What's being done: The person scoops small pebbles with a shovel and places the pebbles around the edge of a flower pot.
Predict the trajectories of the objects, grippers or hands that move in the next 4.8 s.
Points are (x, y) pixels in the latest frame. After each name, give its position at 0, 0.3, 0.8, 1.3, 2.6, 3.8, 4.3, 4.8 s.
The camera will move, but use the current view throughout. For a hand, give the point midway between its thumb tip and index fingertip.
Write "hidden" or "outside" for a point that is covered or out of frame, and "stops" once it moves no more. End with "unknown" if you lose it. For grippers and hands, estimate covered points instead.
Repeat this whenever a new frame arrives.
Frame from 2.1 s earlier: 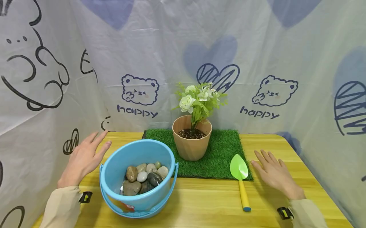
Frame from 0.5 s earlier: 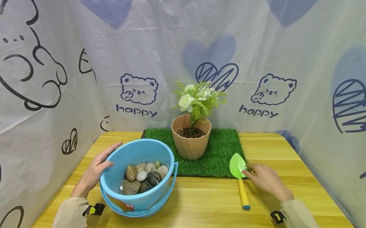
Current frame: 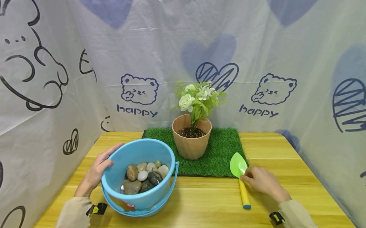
blue plastic bucket: (139, 177) (141, 177) (149, 176) (162, 176) (191, 178) stops
green toy shovel with yellow handle: (240, 175) (240, 175) (240, 176) (240, 176) (240, 163) (219, 155) (209, 164) (201, 163)
left hand: (121, 150) (122, 150) (129, 150) (141, 149) (167, 149) stops
right hand: (238, 176) (238, 179) (239, 181) (237, 181) (239, 171) (222, 157) (216, 164) (212, 165)

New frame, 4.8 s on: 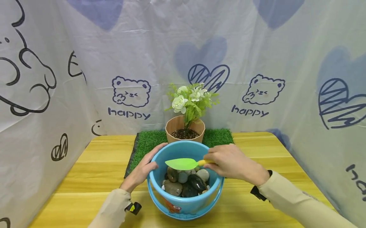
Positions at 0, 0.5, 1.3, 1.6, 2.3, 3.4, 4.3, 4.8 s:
green toy shovel with yellow handle: (195, 163) (197, 173) (195, 175) (194, 173) (194, 167) (194, 162) (196, 160) (197, 159)
brown oval pebble: (172, 174) (172, 174) (172, 174) (172, 172) (184, 162) (176, 158) (175, 154) (175, 153)
right hand: (206, 165) (205, 172) (203, 173) (199, 171) (200, 165) (201, 162) (202, 159) (203, 158)

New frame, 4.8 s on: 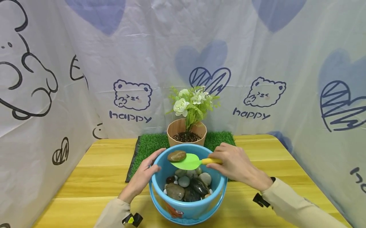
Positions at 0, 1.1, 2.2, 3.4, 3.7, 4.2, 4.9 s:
green toy shovel with yellow handle: (200, 162) (206, 150) (198, 135) (196, 133) (198, 134) (199, 134) (202, 140)
brown oval pebble: (177, 156) (185, 145) (182, 133) (181, 138) stops
right hand: (205, 161) (211, 149) (201, 135) (196, 132) (199, 134) (202, 136) (206, 142)

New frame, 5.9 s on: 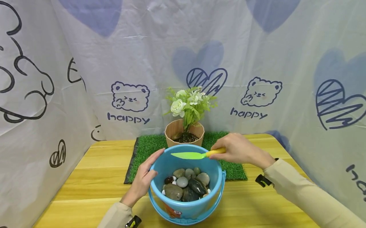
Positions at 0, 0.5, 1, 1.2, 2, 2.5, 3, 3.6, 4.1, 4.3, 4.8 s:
green toy shovel with yellow handle: (204, 155) (201, 165) (201, 172) (202, 174) (204, 182) (204, 179) (204, 172) (201, 171) (198, 169) (196, 167) (194, 163)
glossy black pebble: (197, 186) (197, 186) (197, 186) (197, 186) hidden hidden (191, 167) (190, 167) (184, 166) (182, 164) (177, 161)
right hand: (208, 155) (208, 162) (209, 163) (211, 165) (211, 173) (208, 167) (209, 163) (207, 166) (205, 169) (203, 166) (202, 162)

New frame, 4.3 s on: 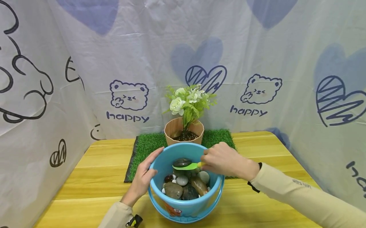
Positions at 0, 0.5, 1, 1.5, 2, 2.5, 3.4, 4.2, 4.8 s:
green toy shovel with yellow handle: (196, 165) (194, 161) (193, 159) (194, 159) (197, 158) (201, 146) (198, 132) (192, 134) (195, 133)
glossy black pebble: (182, 163) (177, 160) (174, 157) (174, 157) (176, 156) (180, 144) (183, 130) hidden hidden
right hand: (203, 165) (201, 161) (199, 157) (200, 157) (202, 156) (206, 146) (201, 133) (194, 133) (197, 132)

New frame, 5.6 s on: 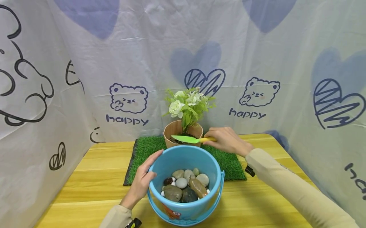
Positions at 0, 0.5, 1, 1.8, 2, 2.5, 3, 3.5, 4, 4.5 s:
green toy shovel with yellow handle: (198, 141) (198, 141) (203, 150) (200, 170) (200, 173) (200, 183) (199, 188) (193, 185) (190, 186) (186, 179)
large grey-brown pebble: (173, 193) (173, 193) (173, 193) (173, 193) (173, 193) (173, 193) (173, 193) (168, 190) (167, 189) (166, 183)
right hand: (201, 141) (202, 142) (206, 150) (206, 168) (206, 170) (208, 176) (204, 180) (201, 179) (197, 180) (192, 176)

